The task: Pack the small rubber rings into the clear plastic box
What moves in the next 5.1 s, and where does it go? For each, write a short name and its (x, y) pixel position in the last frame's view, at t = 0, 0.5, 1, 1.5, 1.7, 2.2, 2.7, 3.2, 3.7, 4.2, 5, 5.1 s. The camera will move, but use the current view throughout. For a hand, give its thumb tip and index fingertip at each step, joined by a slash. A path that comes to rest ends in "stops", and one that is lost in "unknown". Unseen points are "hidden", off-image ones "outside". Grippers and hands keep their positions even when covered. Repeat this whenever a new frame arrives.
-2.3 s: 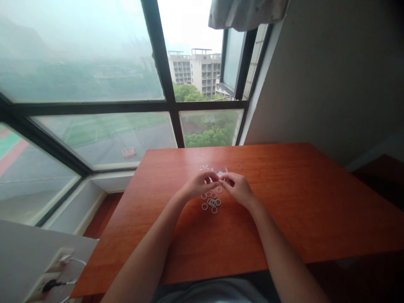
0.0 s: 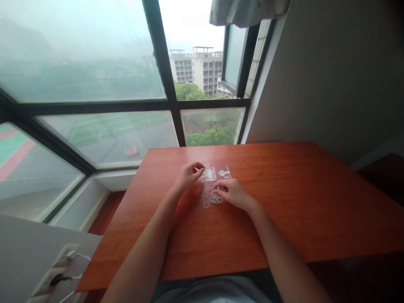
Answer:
white rubber ring: (213, 193) (220, 178) hidden hidden hidden hidden hidden hidden hidden hidden hidden hidden
white rubber ring: (215, 200) (215, 200) (215, 200) (215, 200) (215, 200) (216, 200) (217, 195) (218, 184) (221, 178) (209, 173) hidden hidden
left hand: (205, 170)/(205, 170) (220, 179)/(219, 181) (205, 171)/(204, 173) (203, 171)/(203, 172) (203, 170)/(203, 172) (204, 170)/(204, 171) (204, 170)/(204, 172) (206, 171)/(206, 172) (220, 180)/(220, 181) (209, 172)/(209, 172) stops
right hand: (215, 191)/(214, 192) (222, 178)/(221, 178) (223, 177)/(222, 178) (223, 178)/(222, 178) (221, 180)/(220, 180) (219, 199)/(213, 199) (218, 193)/(215, 194) (219, 184)/(218, 183) (222, 178)/(223, 178) (222, 178)/(222, 178) (217, 193)/(214, 193) (216, 194)/(213, 194)

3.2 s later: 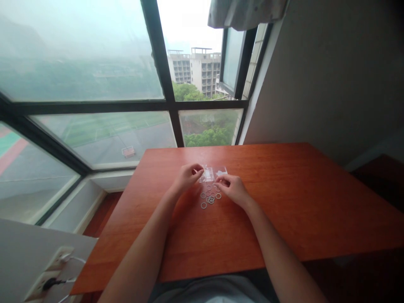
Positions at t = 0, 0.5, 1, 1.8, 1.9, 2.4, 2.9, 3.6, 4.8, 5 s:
white rubber ring: (216, 184) (219, 178) (207, 174) hidden hidden hidden hidden hidden hidden hidden
white rubber ring: (211, 199) (211, 199) (211, 199) (211, 199) (211, 199) (211, 199) (213, 199) (216, 177) hidden hidden
left hand: (204, 171)/(204, 172) (218, 181)/(217, 181) (207, 172)/(207, 173) (204, 171)/(205, 171) (204, 171)/(205, 171) (203, 171)/(205, 170) (203, 171)/(204, 170) (214, 179)/(216, 180) (201, 169)/(203, 169) (202, 169)/(203, 170)
right hand: (216, 184)/(216, 184) (220, 178)/(221, 178) (220, 179)/(220, 179) (214, 194)/(211, 193) (213, 195)/(211, 195) (215, 197)/(211, 198) (214, 197)/(212, 198) (220, 180)/(219, 179) (215, 195)/(212, 195) (213, 201)/(210, 199)

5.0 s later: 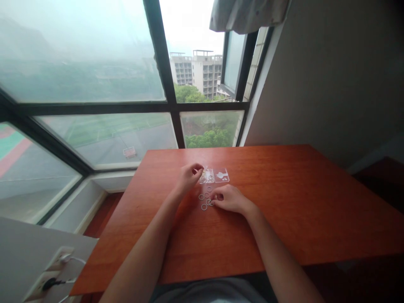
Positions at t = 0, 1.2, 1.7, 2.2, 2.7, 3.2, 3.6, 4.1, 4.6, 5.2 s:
white rubber ring: (213, 202) (216, 179) hidden hidden hidden hidden hidden hidden hidden hidden
white rubber ring: (218, 197) (218, 197) (218, 197) (218, 197) (218, 197) (217, 192) (218, 179) (218, 181) (207, 175) hidden
left hand: (202, 171)/(204, 171) (214, 180)/(216, 181) (206, 173)/(207, 173) (204, 172)/(206, 172) (204, 172)/(206, 172) (205, 173)/(207, 173) (215, 177)/(215, 178) (217, 182)/(218, 183) (205, 174)/(206, 175) (201, 170)/(202, 170)
right hand: (214, 203)/(211, 201) (222, 180)/(222, 181) (219, 187)/(220, 188) (219, 195)/(220, 196) (220, 195)/(220, 195) (220, 191)/(219, 191) (223, 181)/(222, 181) (222, 181)/(221, 181) (221, 182)/(220, 181) (213, 195)/(210, 195)

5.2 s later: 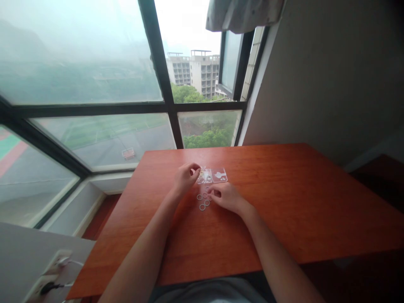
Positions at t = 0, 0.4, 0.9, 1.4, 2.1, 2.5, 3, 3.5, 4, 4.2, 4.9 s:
white rubber ring: (207, 203) (207, 203) (213, 185) (217, 180) (206, 173) hidden hidden hidden hidden hidden hidden
white rubber ring: (202, 207) (202, 207) (202, 207) (202, 207) (202, 207) (202, 207) (202, 208) (204, 206) (215, 180) (215, 180) (206, 176)
left hand: (199, 170)/(200, 171) (200, 171)/(201, 171) (202, 173)/(204, 173) (215, 181)/(215, 182) (205, 172)/(205, 172) (203, 171)/(203, 171) (202, 171)/(203, 171) (202, 171)/(203, 171) (212, 178)/(212, 180) (214, 183)/(215, 184) (204, 175)/(205, 175)
right hand: (211, 195)/(209, 195) (209, 202)/(207, 202) (216, 185)/(215, 185) (219, 181)/(219, 181) (217, 181)/(217, 181) (215, 185)/(214, 185) (204, 206)/(202, 205) (207, 204)/(206, 204) (218, 181)/(218, 181) (217, 181)/(218, 182) (215, 183)/(215, 183)

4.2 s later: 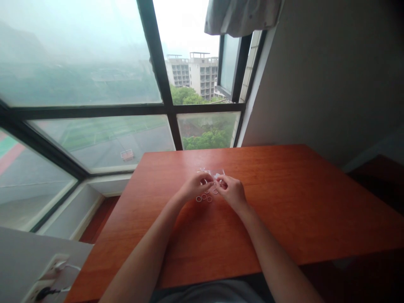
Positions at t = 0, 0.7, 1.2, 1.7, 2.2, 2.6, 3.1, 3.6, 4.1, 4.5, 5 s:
white rubber ring: (214, 182) (205, 177) hidden hidden hidden hidden hidden hidden hidden hidden hidden
white rubber ring: (198, 199) (198, 199) (198, 199) (202, 204) (206, 206) (211, 189) (215, 181) (205, 175) hidden hidden hidden
left hand: (214, 184)/(214, 185) (203, 176)/(204, 176) (202, 175)/(202, 175) (201, 174)/(202, 175) (202, 175)/(203, 175) (203, 175)/(204, 176) (215, 183)/(214, 184) (205, 173)/(204, 174) stops
right hand: (217, 183)/(217, 183) (215, 184)/(214, 184) (205, 202)/(202, 204) (206, 205)/(202, 206) (208, 205)/(208, 205) (213, 190)/(212, 190) (217, 183)/(217, 182) stops

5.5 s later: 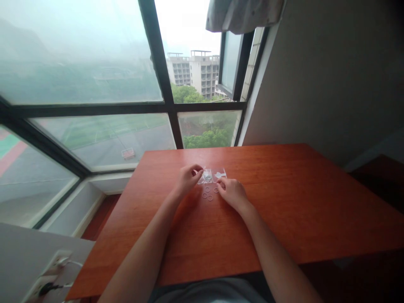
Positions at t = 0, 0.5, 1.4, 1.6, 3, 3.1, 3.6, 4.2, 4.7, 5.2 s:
pink rubber ring: (217, 189) (217, 189) (217, 188) (217, 184) (217, 178) (217, 177) hidden hidden hidden hidden
pink rubber ring: (207, 189) (207, 189) (207, 189) (207, 189) (207, 189) (207, 189) (207, 189) (208, 189) (210, 188) (212, 182)
left hand: (203, 172)/(203, 172) (203, 172)/(203, 173) (203, 172)/(203, 173) (204, 173)/(204, 174) (207, 174)/(207, 176) (203, 171)/(203, 172) (203, 170)/(203, 171) (200, 171)/(201, 171) (202, 171)/(203, 172) (210, 179)/(211, 179)
right hand: (218, 185)/(217, 184) (219, 185)/(217, 184) (218, 187)/(218, 187) (218, 184)/(218, 184) (219, 181)/(218, 180) (218, 181)/(218, 180) (217, 184)/(216, 183) (210, 191)/(208, 187) (211, 190)/(211, 189) (215, 184)/(215, 183)

